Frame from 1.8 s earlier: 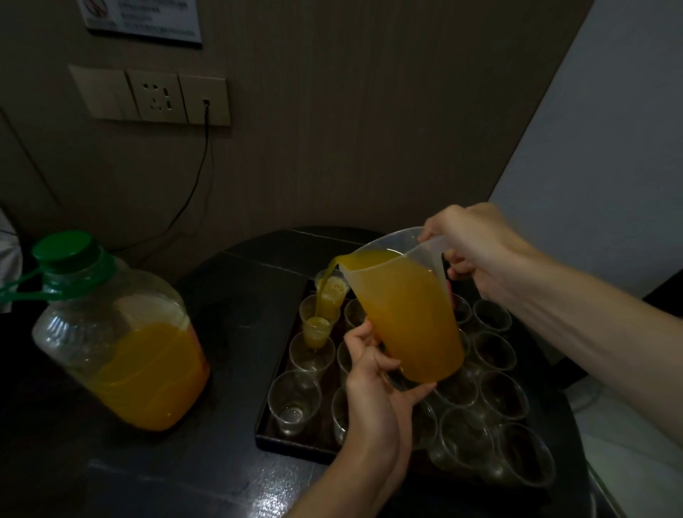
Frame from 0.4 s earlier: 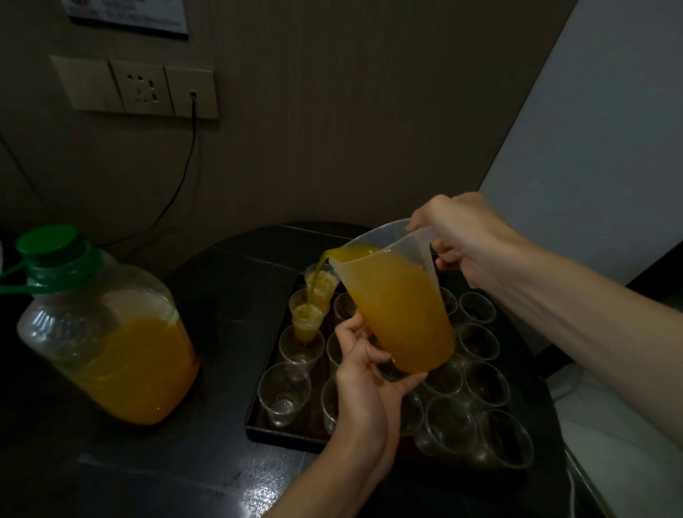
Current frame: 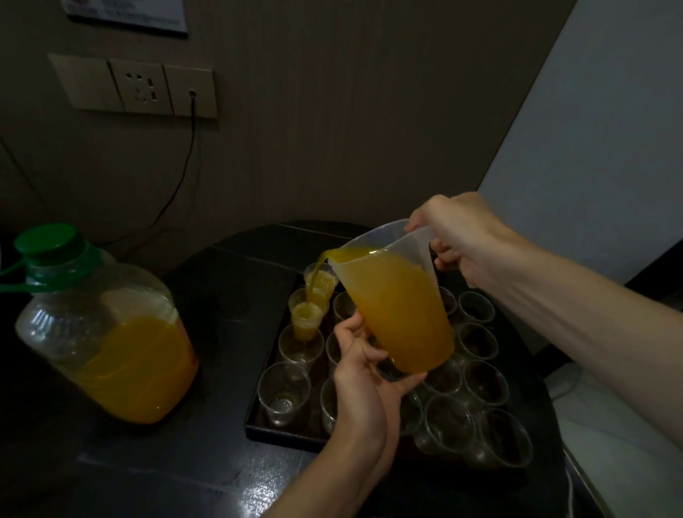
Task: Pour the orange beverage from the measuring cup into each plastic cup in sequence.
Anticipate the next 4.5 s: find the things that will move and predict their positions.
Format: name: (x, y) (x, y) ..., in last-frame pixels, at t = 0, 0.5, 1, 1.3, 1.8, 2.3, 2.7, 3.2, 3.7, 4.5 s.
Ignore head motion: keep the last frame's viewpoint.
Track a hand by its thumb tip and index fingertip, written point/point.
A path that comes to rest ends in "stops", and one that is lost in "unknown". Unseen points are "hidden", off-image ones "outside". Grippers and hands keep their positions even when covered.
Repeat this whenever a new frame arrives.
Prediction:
translucent plastic measuring cup: (395, 296) (396, 300) (391, 300) (392, 314) (395, 334) (393, 343) (393, 340) (397, 338) (405, 342) (408, 340)
left hand: (385, 348)/(378, 306) (382, 349)/(378, 307) (380, 363)/(372, 311) (389, 380)/(372, 325) (388, 404)/(373, 345) (394, 417)/(375, 354) (393, 418)/(377, 354) (395, 410)/(383, 354) (406, 411)/(392, 356) (409, 414)/(393, 354)
right hand: (410, 224)/(415, 219) (410, 227)/(417, 225) (416, 238)/(421, 228) (414, 250)/(418, 242) (411, 267)/(417, 257) (405, 267)/(414, 260) (404, 263)/(410, 257) (408, 261)/(415, 257) (415, 267)/(419, 264) (413, 259)/(426, 254)

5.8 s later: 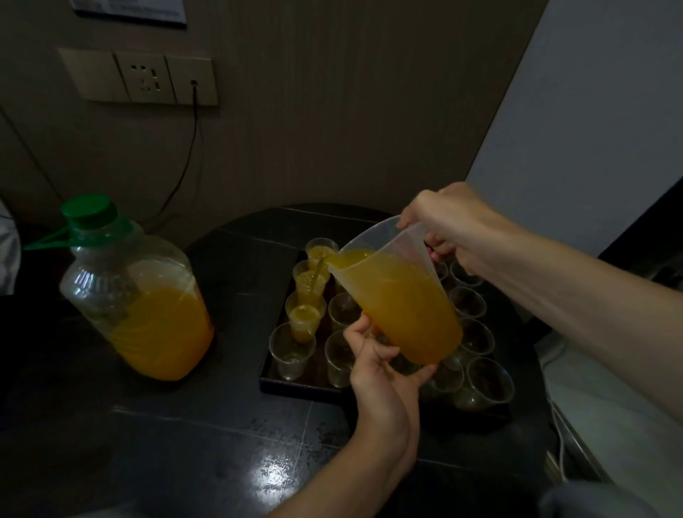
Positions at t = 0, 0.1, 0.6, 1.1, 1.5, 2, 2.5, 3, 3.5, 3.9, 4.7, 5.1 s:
translucent plastic measuring cup: (398, 290) (398, 291) (397, 292) (396, 293) (393, 291) (386, 296) (383, 310) (384, 312) (389, 313) (392, 314) (398, 314) (400, 313)
left hand: (395, 345)/(384, 305) (395, 345)/(384, 305) (391, 345)/(382, 306) (391, 348)/(381, 306) (385, 346)/(377, 305) (355, 334)/(356, 298) (356, 354)/(355, 319) (357, 356)/(358, 324) (362, 358)/(364, 329) (366, 357)/(367, 329) (371, 355)/(371, 327) (370, 353)/(375, 325)
right hand: (402, 222)/(408, 220) (401, 223)/(407, 220) (398, 222)/(405, 221) (398, 224)/(405, 221) (403, 227)/(410, 219) (401, 240)/(409, 230) (383, 252)/(392, 245) (379, 252)/(389, 246) (384, 253)/(393, 248) (383, 260)/(393, 250) (385, 260)/(395, 249) (385, 257)/(398, 244)

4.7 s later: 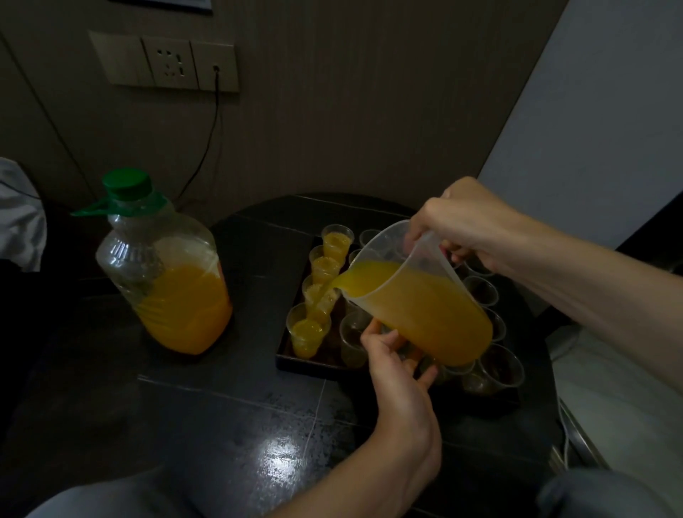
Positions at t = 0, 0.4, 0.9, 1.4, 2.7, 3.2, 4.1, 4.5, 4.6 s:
translucent plastic measuring cup: (416, 293) (418, 292) (418, 295) (402, 282) (447, 223) (449, 224) (455, 224) stops
left hand: (388, 330)/(389, 305) (388, 328)/(393, 304) (392, 332)/(394, 307) (378, 316)/(380, 289) (420, 231)/(434, 230) (421, 236)/(434, 234) (430, 234)/(440, 233) stops
right hand: (405, 240)/(415, 230) (405, 237)/(418, 226) (405, 240)/(415, 231) (409, 230)/(416, 228) (445, 169)/(453, 167) stops

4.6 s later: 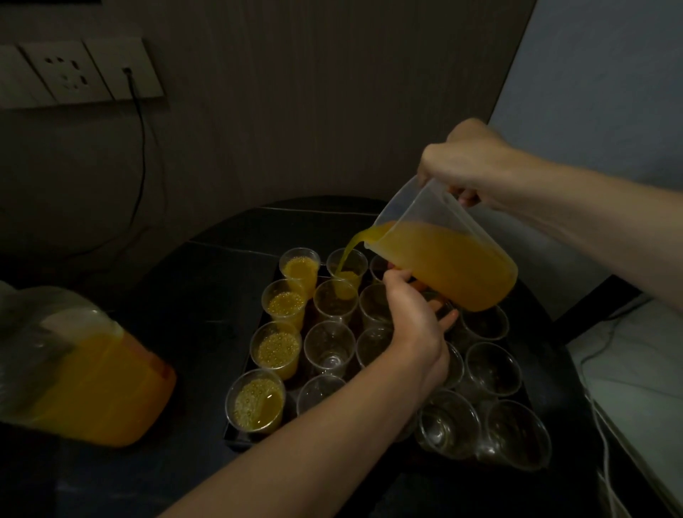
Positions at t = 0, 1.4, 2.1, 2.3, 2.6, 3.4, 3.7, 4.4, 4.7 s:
translucent plastic measuring cup: (441, 246) (442, 249) (433, 246) (428, 251) (421, 263) (428, 276) (430, 279) (434, 284) (437, 283)
left hand: (407, 267)/(415, 259) (407, 272)/(418, 263) (395, 272)/(410, 262) (386, 279)/(402, 269) (377, 288)/(396, 278) (381, 303)/(400, 294) (387, 304)/(403, 294) (392, 307)/(407, 296) (394, 305)/(408, 296)
right hand: (419, 171)/(434, 168) (424, 172)/(441, 169) (424, 165)/(436, 163) (418, 169)/(430, 167) (412, 178)/(421, 180) (406, 199)/(415, 200) (407, 197)/(416, 201) (403, 206)/(413, 207) (408, 202)/(420, 204)

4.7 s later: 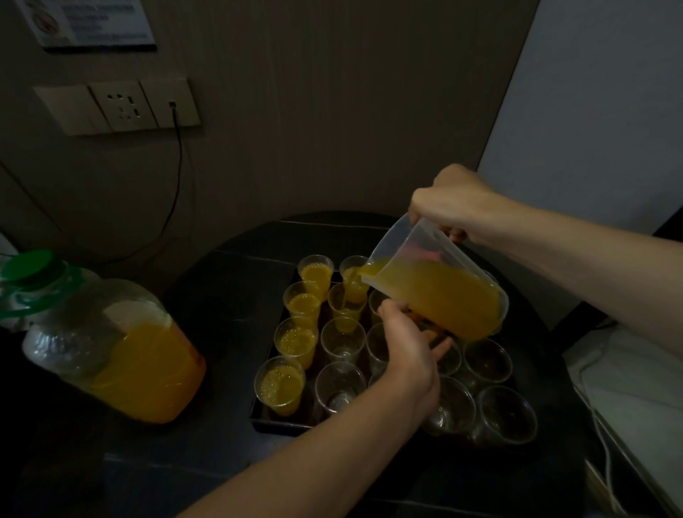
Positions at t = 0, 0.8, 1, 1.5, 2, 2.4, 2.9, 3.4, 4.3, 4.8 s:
translucent plastic measuring cup: (435, 280) (437, 278) (437, 277) (442, 274) (442, 274) (440, 276) (439, 277) (437, 279) (431, 302) (432, 324)
left hand: (400, 299)/(411, 292) (404, 295)/(411, 289) (406, 294)/(413, 286) (408, 292)/(415, 282) (407, 292)/(416, 285) (408, 295)/(418, 288) (405, 296)/(419, 287) (405, 298)/(415, 290) (390, 319)/(403, 312) (399, 340)/(405, 330)
right hand: (411, 213)/(421, 215) (413, 207)/(422, 213) (412, 206)/(422, 209) (417, 202)/(427, 207) (416, 206)/(426, 209) (414, 206)/(425, 211) (411, 211)/(422, 212) (410, 214)/(420, 215) (410, 230)/(419, 232) (399, 254)/(410, 257)

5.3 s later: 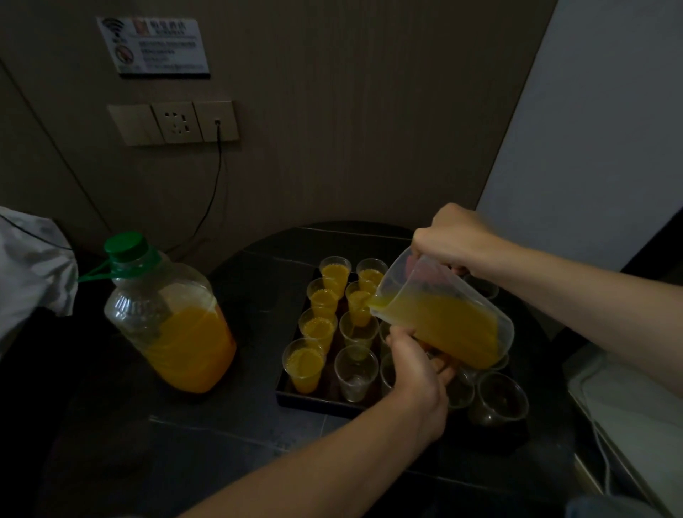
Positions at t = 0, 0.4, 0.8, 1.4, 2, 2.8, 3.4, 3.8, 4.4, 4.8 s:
left hand: (414, 322)/(413, 317) (413, 321)/(415, 315) (418, 321)/(415, 315) (416, 321)/(415, 316) (421, 315)/(426, 314) (423, 314)/(424, 313) (423, 314)/(430, 311) (421, 315)/(434, 314) (419, 313)/(430, 310) (419, 327)/(425, 321)
right hand: (415, 246)/(424, 253) (409, 253)/(421, 257) (413, 250)/(425, 254) (412, 249)/(424, 253) (420, 242)/(428, 247) (421, 238)/(430, 243) (419, 237)/(428, 246) (421, 237)/(428, 245) (421, 235)/(427, 241) (429, 243)/(435, 250)

